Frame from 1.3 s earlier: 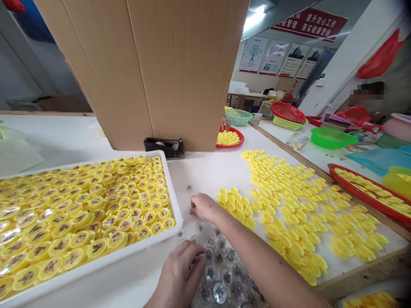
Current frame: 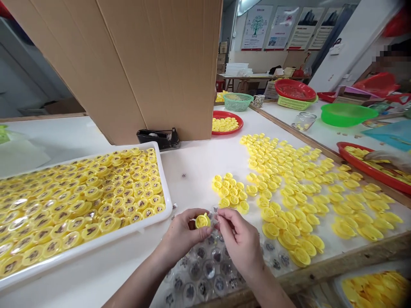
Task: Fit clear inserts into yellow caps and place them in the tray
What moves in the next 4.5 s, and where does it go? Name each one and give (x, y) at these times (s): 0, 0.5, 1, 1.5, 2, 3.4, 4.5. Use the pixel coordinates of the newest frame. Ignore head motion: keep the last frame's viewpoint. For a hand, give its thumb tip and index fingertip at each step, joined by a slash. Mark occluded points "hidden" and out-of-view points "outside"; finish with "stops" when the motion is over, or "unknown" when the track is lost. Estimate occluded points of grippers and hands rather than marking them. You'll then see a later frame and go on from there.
clear printed insert: (215, 217) (207, 216) (205, 214) (206, 219) (201, 220) (203, 222) (203, 226)
left hand: (213, 227)/(207, 214) (195, 214)/(202, 211) (195, 213)/(201, 212) (198, 218)/(200, 215) (198, 218)/(202, 212) (202, 223)/(203, 217) (203, 224)/(203, 217)
right hand: (219, 218)/(215, 214) (211, 215)/(211, 215) (213, 222)/(204, 219) (205, 227)/(208, 217) (206, 226)/(200, 218) stops

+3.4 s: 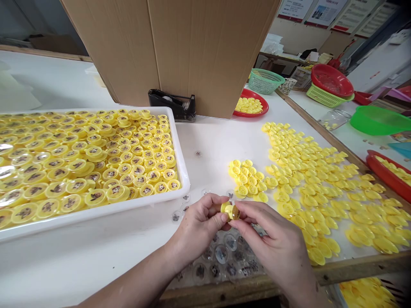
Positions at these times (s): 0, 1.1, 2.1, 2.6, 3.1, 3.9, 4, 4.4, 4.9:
yellow cap: (228, 210) (224, 210) (144, 146) (117, 124) (116, 126) hidden hidden hidden hidden
clear printed insert: (233, 211) (230, 215) (145, 146) (117, 124) (116, 126) hidden hidden hidden hidden
left hand: (235, 213)/(231, 205) (235, 214)/(228, 204) (233, 227)/(238, 209) (126, 126)/(124, 123) (123, 129)/(117, 122) (210, 214)/(214, 214) (215, 216)/(218, 218) (223, 215)/(221, 220) (227, 217)/(225, 222)

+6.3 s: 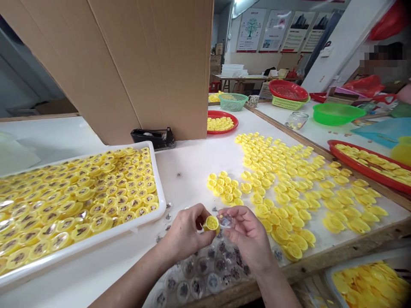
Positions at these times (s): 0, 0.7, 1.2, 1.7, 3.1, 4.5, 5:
yellow cap: (212, 223) (193, 224) (191, 224) (192, 222) (193, 220) (198, 218) (128, 182)
clear printed insert: (225, 221) (201, 222) (196, 220) (194, 222) (197, 222) (200, 219) (128, 182)
left hand: (211, 230)/(210, 224) (201, 237)/(203, 224) (192, 231)/(202, 219) (192, 217)/(202, 212) (196, 220)/(202, 206) (202, 228)/(201, 207) (132, 189)/(134, 188)
right hand: (224, 231)/(230, 215) (203, 227)/(196, 214) (207, 220)/(187, 218) (200, 227)/(186, 222) (200, 222)/(193, 217) (203, 219)/(205, 217) unknown

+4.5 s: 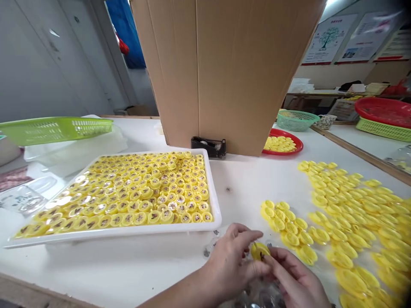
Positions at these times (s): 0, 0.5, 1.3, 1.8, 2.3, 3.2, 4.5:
yellow cap: (259, 252) (198, 187) (272, 265) (261, 259) (251, 244) (232, 216) (247, 234)
clear printed insert: (262, 255) (198, 187) (272, 265) (268, 259) hidden hidden hidden
left hand: (267, 269)/(264, 241) (200, 195)/(202, 195) (275, 279)/(276, 264) (263, 270)/(267, 260) (254, 256)/(251, 245) (242, 225)/(232, 212) (258, 248)/(247, 232)

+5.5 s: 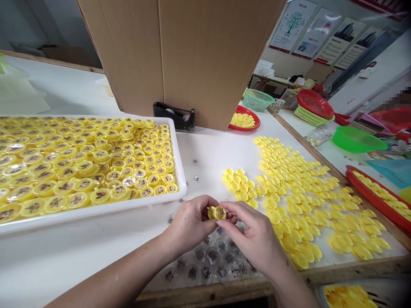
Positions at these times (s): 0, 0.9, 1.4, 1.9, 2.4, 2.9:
yellow cap: (216, 213) (221, 213) (216, 212) (224, 213) (222, 212) (184, 181)
clear printed insert: (220, 211) (226, 213) (221, 216) (224, 216) (223, 215) (184, 181)
left hand: (218, 222)/(221, 214) (221, 222)/(226, 210) (226, 220)/(219, 202) (224, 221)/(223, 211) (224, 223)/(224, 205) (185, 186)/(190, 178)
right hand: (223, 219)/(219, 207) (227, 220)/(224, 210) (227, 219)/(220, 211) (227, 221)/(228, 213) (225, 215)/(226, 212) (227, 203)/(221, 194)

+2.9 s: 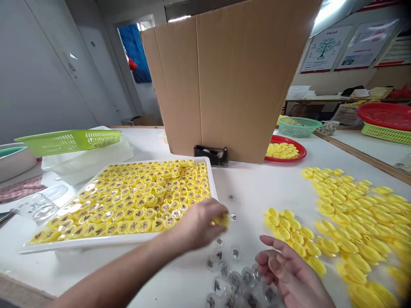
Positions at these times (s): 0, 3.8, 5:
right hand: (270, 253)/(263, 241) (318, 298)/(308, 298) (286, 298)/(290, 289)

